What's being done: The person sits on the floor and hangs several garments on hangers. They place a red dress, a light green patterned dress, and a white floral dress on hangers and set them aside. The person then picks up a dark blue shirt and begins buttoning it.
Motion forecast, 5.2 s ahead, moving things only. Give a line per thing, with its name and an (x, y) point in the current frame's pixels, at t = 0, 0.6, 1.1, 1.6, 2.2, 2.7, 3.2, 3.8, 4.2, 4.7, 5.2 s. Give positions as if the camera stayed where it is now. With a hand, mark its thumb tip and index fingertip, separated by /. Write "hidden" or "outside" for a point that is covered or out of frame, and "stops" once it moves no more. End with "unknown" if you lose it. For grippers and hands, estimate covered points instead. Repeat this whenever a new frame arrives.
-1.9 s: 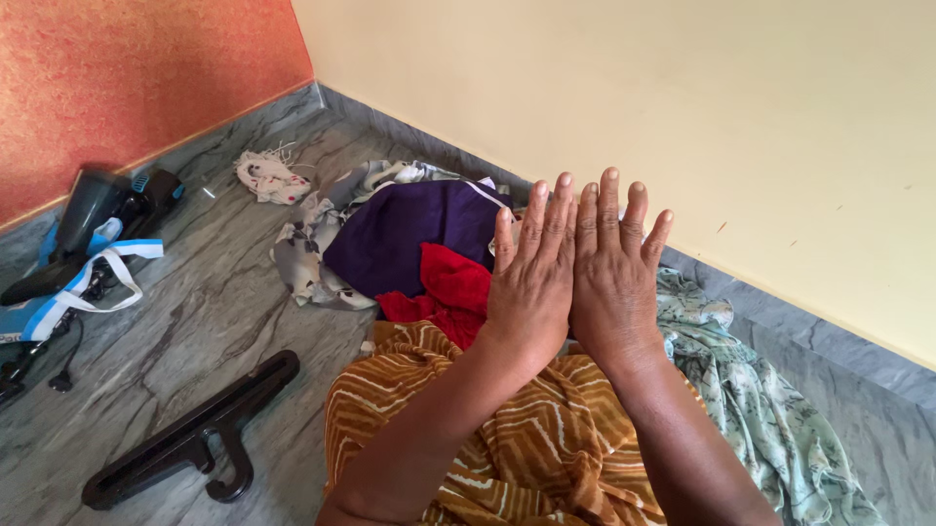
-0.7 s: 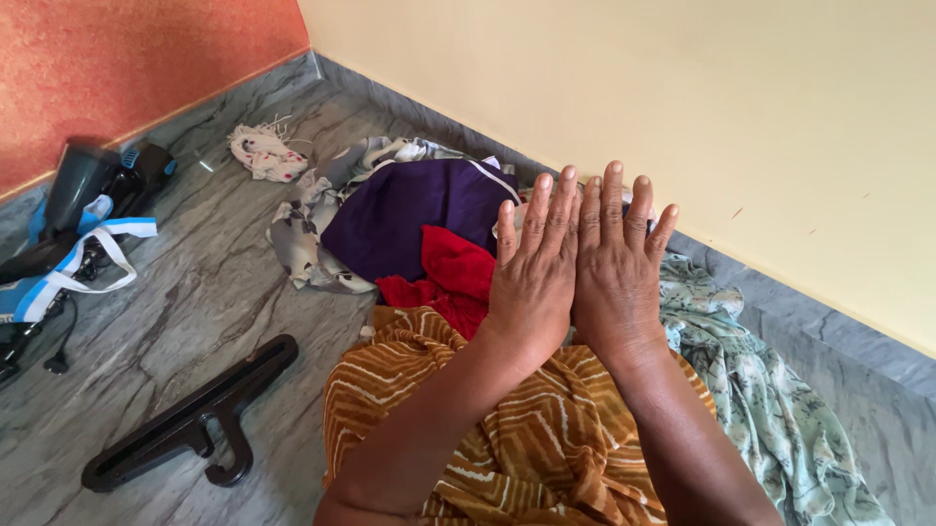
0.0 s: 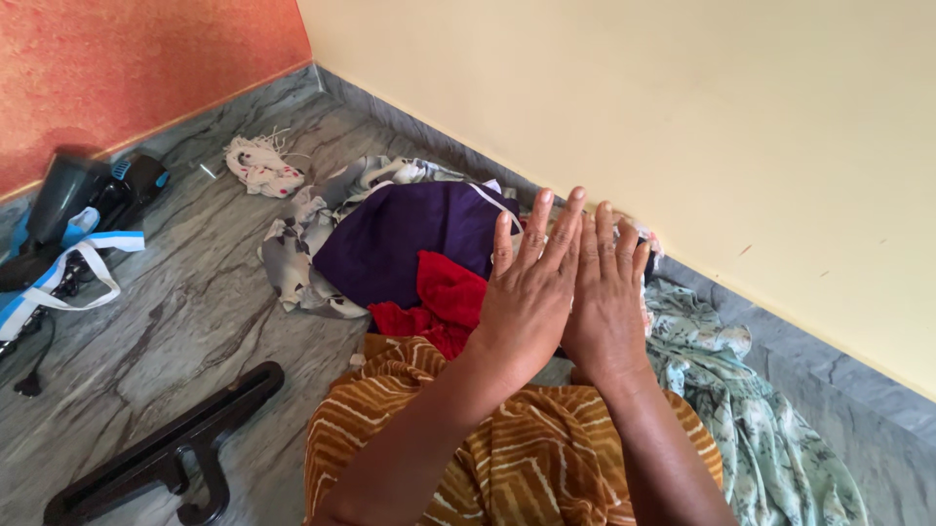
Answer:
red dress: (442, 301) (442, 301) (443, 323) (451, 324) (482, 334) (568, 326) (624, 427) (700, 481) stops
black plastic hanger: (173, 446) (173, 446) (173, 446) (156, 456) (190, 440) (273, 221) (486, 296) (640, 346) (635, 361) (780, 375) (791, 379)
black plastic hanger: hidden hidden hidden (161, 458) (193, 441) (263, 220) (459, 287) (605, 334) (576, 345) (259, 311) (226, 405)
left hand: (561, 277)/(573, 215) (511, 166)/(503, 122) (329, 335)/(318, 314) (194, 469)/(186, 471) (170, 421)/(165, 423) (272, 302)/(260, 290) (442, 351)/(444, 337) (563, 394)/(575, 387) (566, 415)/(568, 402) (279, 378)/(268, 366) (210, 455)/(195, 447)
right hand: (563, 276)/(590, 211) (461, 363)/(439, 357) (455, 348)/(461, 326) (497, 315)/(502, 303) (585, 211)/(585, 202) (893, 236)/(895, 216) outside (617, 436)/(614, 411) (629, 416)/(620, 419) (774, 415)/(769, 423) (793, 439)/(782, 441)

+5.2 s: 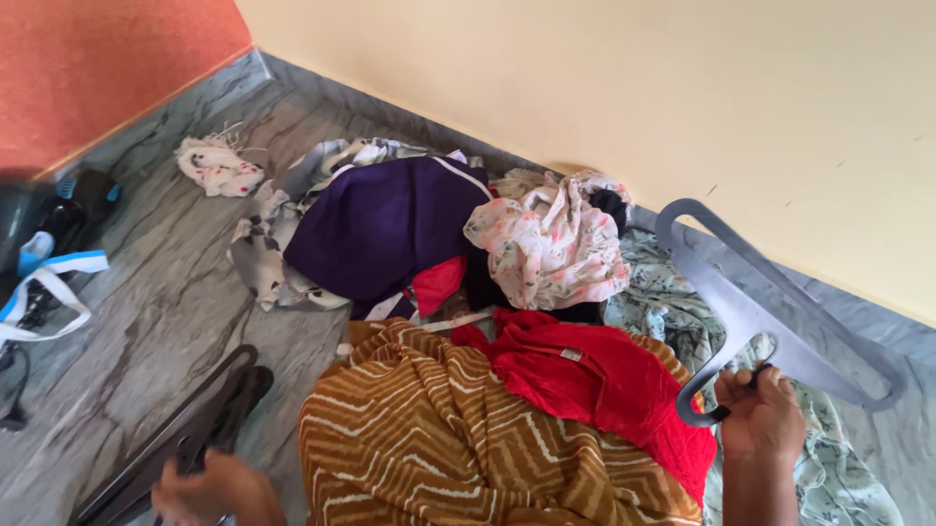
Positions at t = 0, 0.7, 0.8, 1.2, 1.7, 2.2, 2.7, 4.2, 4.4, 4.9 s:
red dress: (603, 383) (595, 377) (593, 372) (586, 378) (574, 372) (583, 377) (590, 382) (609, 372) (610, 381) (580, 375)
black plastic hanger: (768, 314) (774, 373) (766, 359) (777, 351) (712, 339) (699, 345) (680, 314) (641, 273) (623, 235) (613, 246)
left hand: (202, 457)/(186, 451) (511, 345)/(511, 336) (507, 341)/(505, 330) (498, 302)/(491, 308) (539, 316)/(519, 322) (534, 321)/(529, 310) (525, 304)/(528, 298) (531, 218)/(532, 211) (524, 222)/(525, 216) (482, 179)/(485, 167)
right hand: (774, 371)/(763, 374) (753, 379)/(718, 389) (753, 373)/(704, 381) (776, 376)/(672, 346) (700, 357)/(628, 362) (657, 390)/(655, 369) (668, 388)/(678, 359) (755, 306)/(683, 268) (736, 300)/(678, 252) (712, 302)/(663, 255)

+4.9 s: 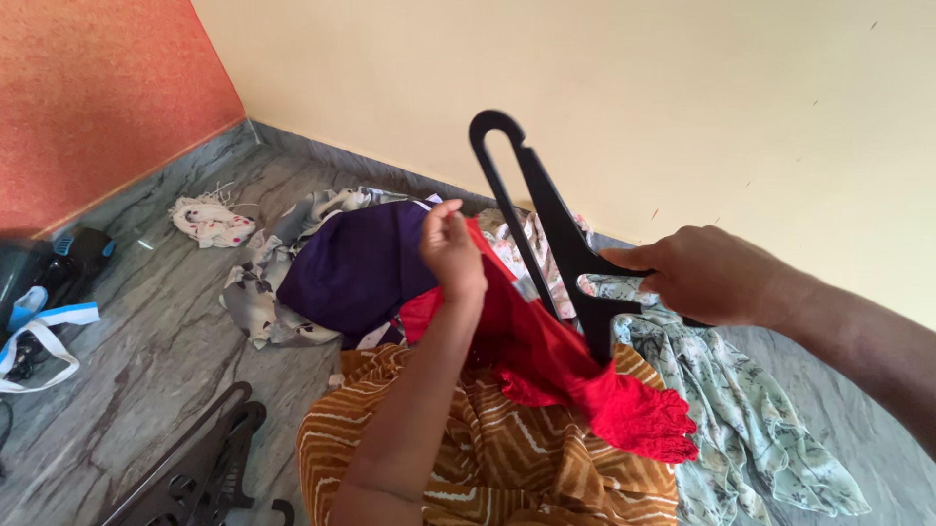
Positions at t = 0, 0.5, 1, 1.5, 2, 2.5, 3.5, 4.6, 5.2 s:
red dress: (548, 358) (560, 355) (571, 362) (580, 371) (577, 376) (565, 386) (559, 369) (559, 367) (708, 250)
black plastic hanger: (563, 248) (582, 282) (576, 308) (571, 326) (574, 345) (567, 366) (545, 345) (550, 342) (779, 202)
left hand: (455, 213)/(457, 203) (461, 252)/(462, 244) (466, 266)/(462, 248) (502, 285)/(506, 275) (550, 331)/(557, 319) (536, 363)/(533, 354) (518, 361)/(512, 354) (536, 354)/(534, 321) (487, 334)/(481, 322)
right hand: (643, 283)/(603, 252) (684, 276)/(615, 275) (660, 306)/(620, 311) (630, 315)/(616, 320) (598, 332)/(592, 332) (560, 346)/(553, 342) (596, 333)/(583, 328) (581, 369)/(586, 356) (821, 224)/(829, 215)

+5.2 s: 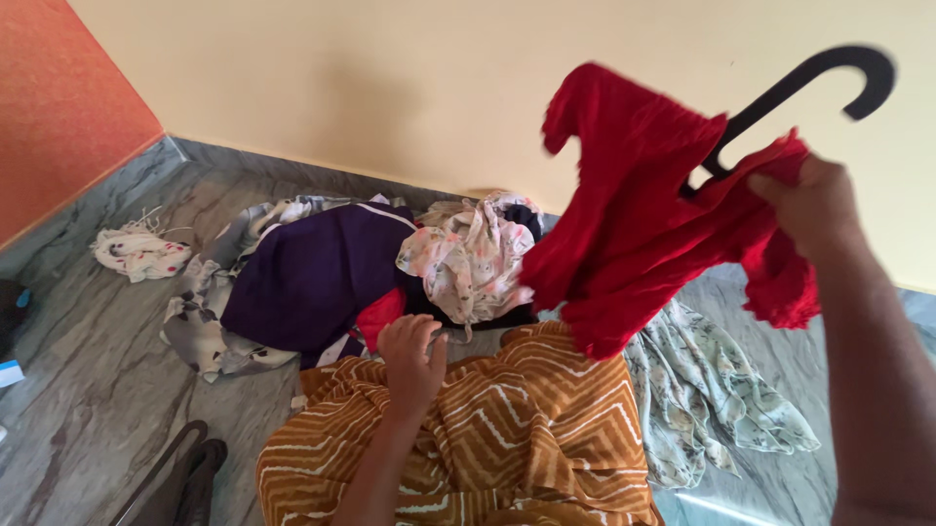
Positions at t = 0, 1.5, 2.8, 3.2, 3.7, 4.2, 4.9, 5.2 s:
red dress: (651, 219) (612, 380) (584, 390) (578, 382) (568, 372) (583, 371) (640, 231) (528, 360)
black plastic hanger: (711, 164) (669, 335) (661, 344) (657, 341) (647, 342) (654, 328) (630, 193) (430, 367)
left hand: (444, 335)/(435, 323) (553, 361)/(548, 336) outside/(523, 489) outside outside (490, 416)/(486, 406) (519, 414)/(490, 330) (473, 398)/(424, 376)
right hand: (751, 181)/(758, 171) (699, 372)/(699, 356) (681, 374)/(684, 361) (680, 376)/(681, 358) (673, 375)/(677, 361) (680, 366)/(682, 348) (664, 273)/(672, 262) (458, 435)/(444, 389)

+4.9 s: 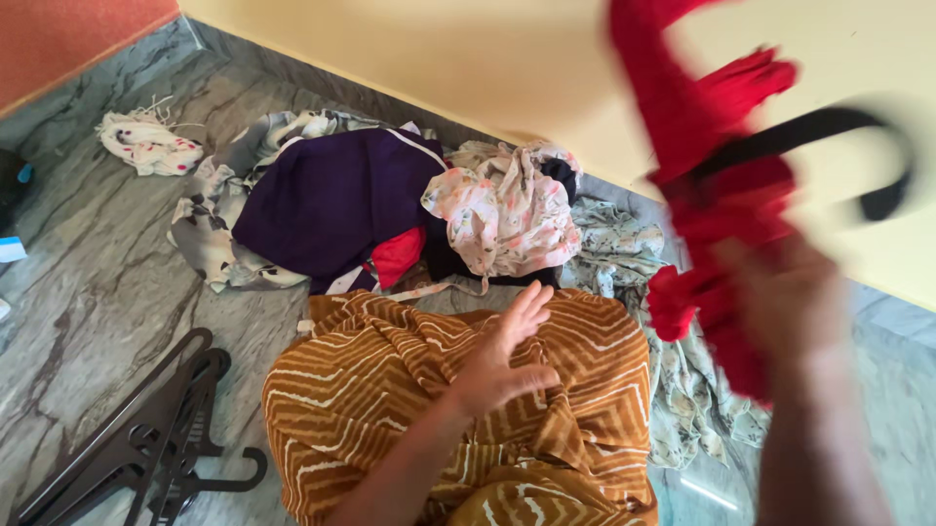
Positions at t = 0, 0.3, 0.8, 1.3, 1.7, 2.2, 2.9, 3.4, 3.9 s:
red dress: (717, 205) (560, 320) (527, 319) (595, 253) (594, 294) (549, 351) (629, 353) (636, 356) (556, 338)
black plastic hanger: (717, 161) (457, 311) (443, 283) (568, 141) (508, 229) (473, 314) (567, 332) (572, 317) (574, 322)
left hand: (554, 375)/(531, 284) (499, 348)/(447, 318) (438, 290)/(414, 261) (570, 135)/(560, 119) (486, 230)/(493, 217) (442, 324)/(438, 295) (594, 410)/(561, 332) (595, 412)/(573, 347) (615, 432)/(607, 359)
right hand: (733, 256)/(745, 244) (477, 381)/(469, 334) (480, 390)/(487, 350) (653, 278)/(658, 277) (702, 377)/(713, 372) (618, 382)/(622, 366) (529, 369)/(578, 307) (568, 337)/(563, 333) (587, 342)/(591, 317)

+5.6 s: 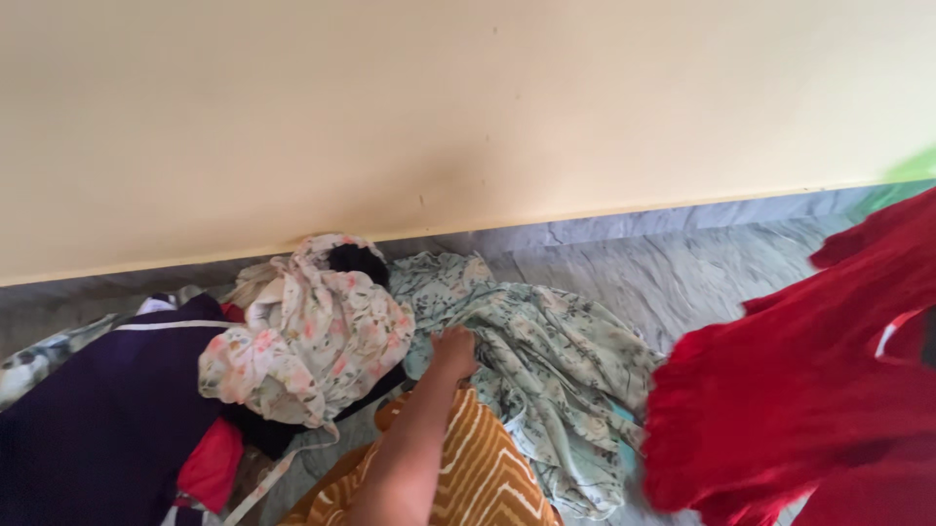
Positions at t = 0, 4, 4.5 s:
red dress: (804, 387) (654, 406) (654, 406)
black plastic hanger: (924, 339) (584, 381) (565, 444)
light green patterned dress: (534, 365) outside outside
left hand: (469, 361)/(470, 345) outside outside
right hand: (922, 347)/(904, 338) (555, 432)/(571, 392) (387, 525)/(391, 430)

